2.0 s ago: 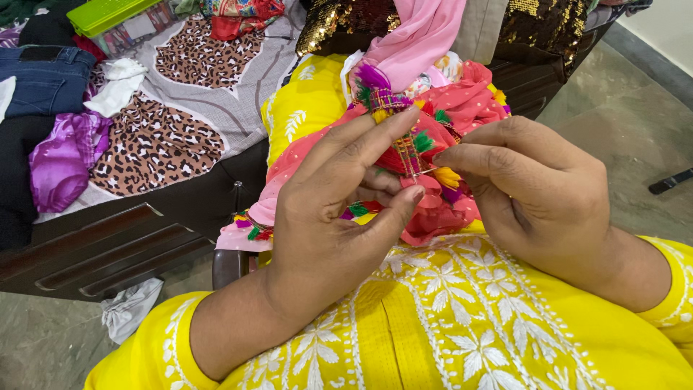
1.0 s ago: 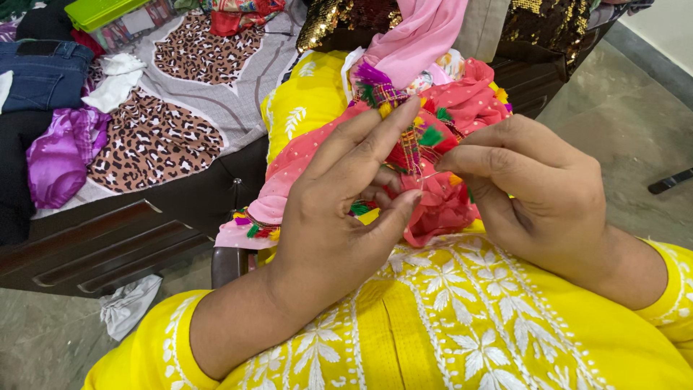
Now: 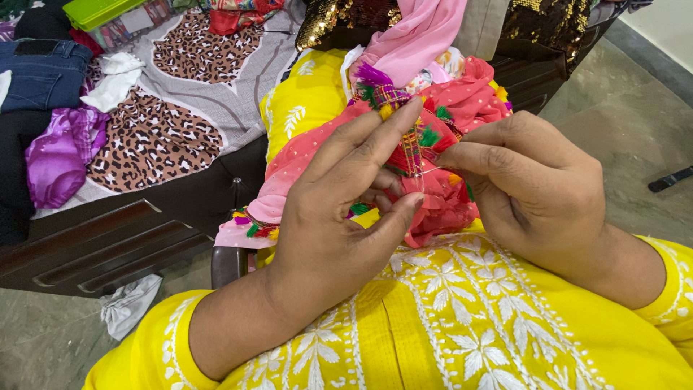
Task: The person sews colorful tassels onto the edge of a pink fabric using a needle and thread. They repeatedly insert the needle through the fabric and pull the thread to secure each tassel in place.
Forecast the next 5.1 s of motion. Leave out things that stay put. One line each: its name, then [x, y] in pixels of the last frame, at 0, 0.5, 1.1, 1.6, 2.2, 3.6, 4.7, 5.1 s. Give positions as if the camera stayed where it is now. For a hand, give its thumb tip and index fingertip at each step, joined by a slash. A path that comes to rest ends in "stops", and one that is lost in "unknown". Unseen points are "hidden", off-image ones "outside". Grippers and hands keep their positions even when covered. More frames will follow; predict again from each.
left hand: [417, 204]/[408, 116] [414, 202]/[407, 107] [417, 205]/[409, 114] [416, 204]/[408, 112] [410, 202]/[411, 98] [415, 216]/[406, 105] [411, 215]/[400, 92] [417, 212]/[399, 83]
right hand: [477, 162]/[448, 152] [506, 157]/[487, 164] [475, 167]/[448, 157] [475, 165]/[448, 154] [478, 186]/[469, 188] [469, 170]/[449, 164] [472, 169]/[453, 163] [470, 165]/[449, 158]

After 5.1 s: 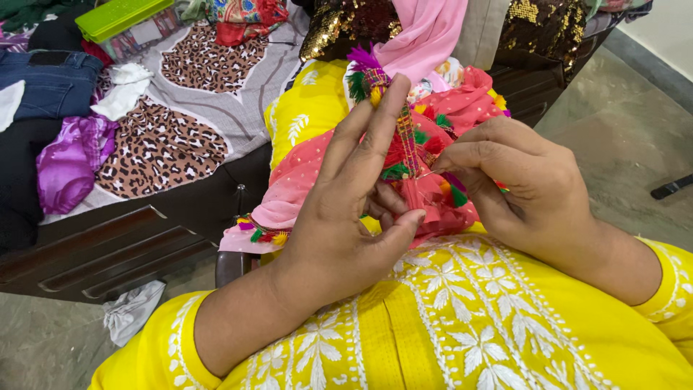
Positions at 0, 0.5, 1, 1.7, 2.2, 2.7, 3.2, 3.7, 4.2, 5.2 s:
pink dotted scarf with colorful tassel trim: [415, 180] [416, 179] [416, 180] [417, 174] [416, 179] [418, 179] [418, 178] [416, 179] [391, 140] [416, 171]
sewing needle with thread: [427, 174] [428, 174] [429, 180] [430, 189] [432, 193] [432, 194] [431, 195] [431, 196] hidden hidden
left hand: [414, 216]/[394, 92] [418, 218]/[396, 90] [414, 221]/[401, 102] [426, 212]/[411, 119] [412, 213]/[423, 115] [402, 207]/[399, 105] [413, 213]/[396, 94] [413, 217]/[403, 99] [411, 226]/[434, 144] [408, 223]/[439, 135]
right hand: [466, 170]/[445, 163] [461, 169]/[446, 160] [468, 189]/[457, 190] [449, 194]/[444, 188] [454, 198]/[448, 205] [633, 174]/[595, 170] [441, 205]/[442, 178] [448, 209]/[451, 202] [438, 212]/[424, 214] [442, 176]/[429, 179]

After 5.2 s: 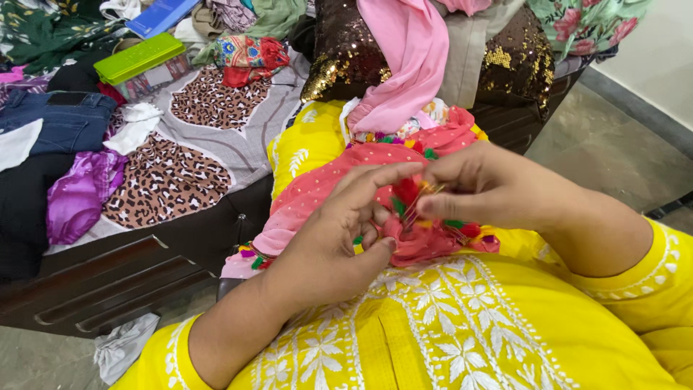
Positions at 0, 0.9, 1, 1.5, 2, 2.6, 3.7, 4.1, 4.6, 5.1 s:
pink dotted scarf with colorful tassel trim: [401, 197] [414, 188] [414, 188] [424, 186] [411, 182] [405, 186] [410, 187] [400, 205] [379, 184] [389, 196]
left hand: [394, 244]/[419, 166] [390, 248]/[403, 203] [394, 247]/[407, 202] [432, 211]/[427, 201] [411, 226]/[414, 219] [409, 267]/[443, 208] [88, 326]/outside [311, 150]/[317, 64] outside/[249, 6] [83, 186]/[40, 171]
right hand: [424, 201]/[413, 204] [484, 118]/[479, 135] [479, 124]/[476, 144] [475, 131]/[475, 157] [488, 123]/[506, 158] [505, 77]/[518, 106] [487, 81]/[502, 115] [394, 107]/[383, 86] [409, 144]/[425, 185] [417, 138]/[397, 172]

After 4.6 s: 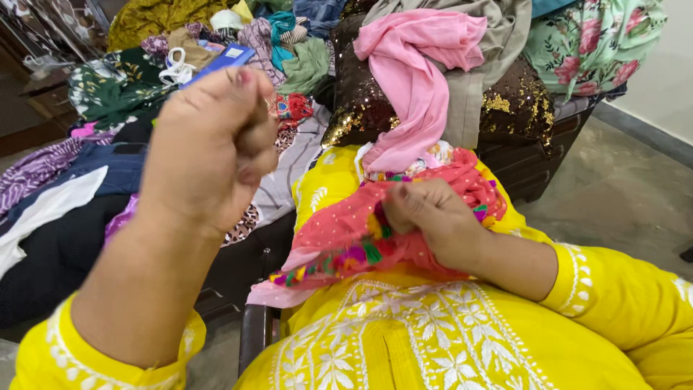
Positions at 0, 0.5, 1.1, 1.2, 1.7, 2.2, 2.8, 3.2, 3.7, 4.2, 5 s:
pink dotted scarf with colorful tassel trim: [374, 224] [376, 232] [413, 240] [406, 241] [369, 206] [377, 170] [353, 118] [340, 153] [403, 210] [386, 214] [365, 219]
left hand: [256, 104]/[275, 108] [140, 234]/[111, 221] [392, 212]/[401, 209] [379, 205]/[386, 204] [263, 150]/[270, 134] [240, 92]/[253, 82] outside [183, 15]/[186, 24] [329, 253]/[342, 238] [390, 259]/[378, 238] [383, 258]/[390, 241]
right hand: [400, 192]/[417, 226] [402, 187]/[389, 215] [454, 177]/[427, 188] [455, 220]/[427, 205] [517, 43]/[512, 67] [526, 57]/[518, 48] outside [542, 64]/[528, 65] [580, 164]/[562, 170] [522, 201]/[499, 170] [430, 243]/[417, 243]

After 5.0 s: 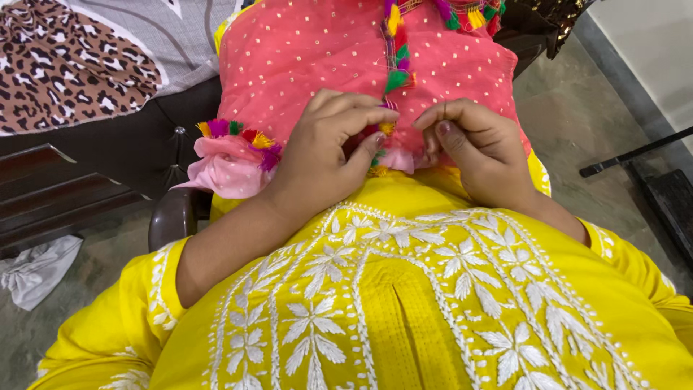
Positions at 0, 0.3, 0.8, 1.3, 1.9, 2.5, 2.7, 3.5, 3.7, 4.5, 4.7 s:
pink dotted scarf with colorful tassel trim: [363, 74] [359, 74] [358, 70] [351, 71] [346, 73] [344, 76] [342, 69] [336, 60] [332, 62] [338, 71] [338, 71]
sewing needle with thread: hidden hidden [410, 128] [404, 121] [406, 118] [404, 120] [399, 113] [375, 81] [379, 112] [380, 120] [384, 123]
left hand: [374, 141]/[391, 116] [385, 154]/[389, 111] [374, 139]/[383, 107] [371, 143]/[393, 136] [379, 144]/[379, 125] [382, 150]/[393, 126] [383, 159]/[396, 127] [368, 129]/[370, 114] [369, 131]/[371, 111] [363, 130]/[369, 102] [359, 129]/[367, 106]
right hand: [439, 129]/[421, 126] [418, 152]/[423, 130] [419, 133]/[416, 123] [420, 129]/[414, 116] [417, 129]/[417, 117] [413, 121]/[426, 119] [415, 120]/[426, 117] [419, 104]/[389, 83] [413, 114]/[386, 100] [418, 126]/[399, 115] [423, 125]/[405, 113]

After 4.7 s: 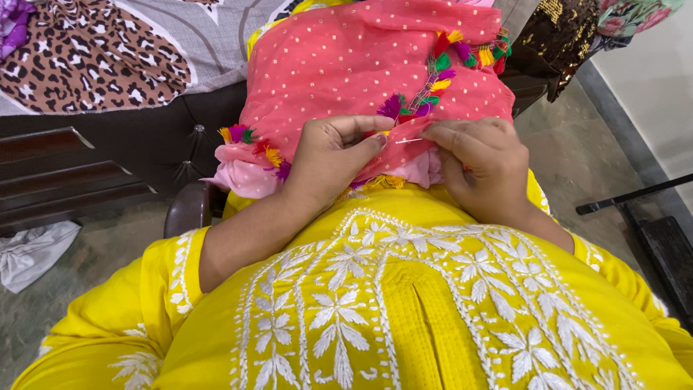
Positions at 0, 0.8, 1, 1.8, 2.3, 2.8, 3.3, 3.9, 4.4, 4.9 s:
left hand: [382, 144]/[392, 124] [385, 143]/[393, 124] [385, 143]/[394, 124] [384, 144]/[393, 125] [381, 138]/[389, 122] [382, 137]/[389, 122] [381, 138]/[389, 121] [381, 140]/[390, 123] [386, 152]/[397, 129] [391, 157]/[400, 130]
right hand: [444, 147]/[430, 134] [447, 147]/[431, 133] [444, 147]/[431, 134] [434, 149]/[424, 137] [436, 149]/[428, 138] [438, 148]/[430, 139] [437, 153]/[425, 140] [437, 145]/[429, 139] [427, 147]/[434, 143] [407, 150]/[414, 138]

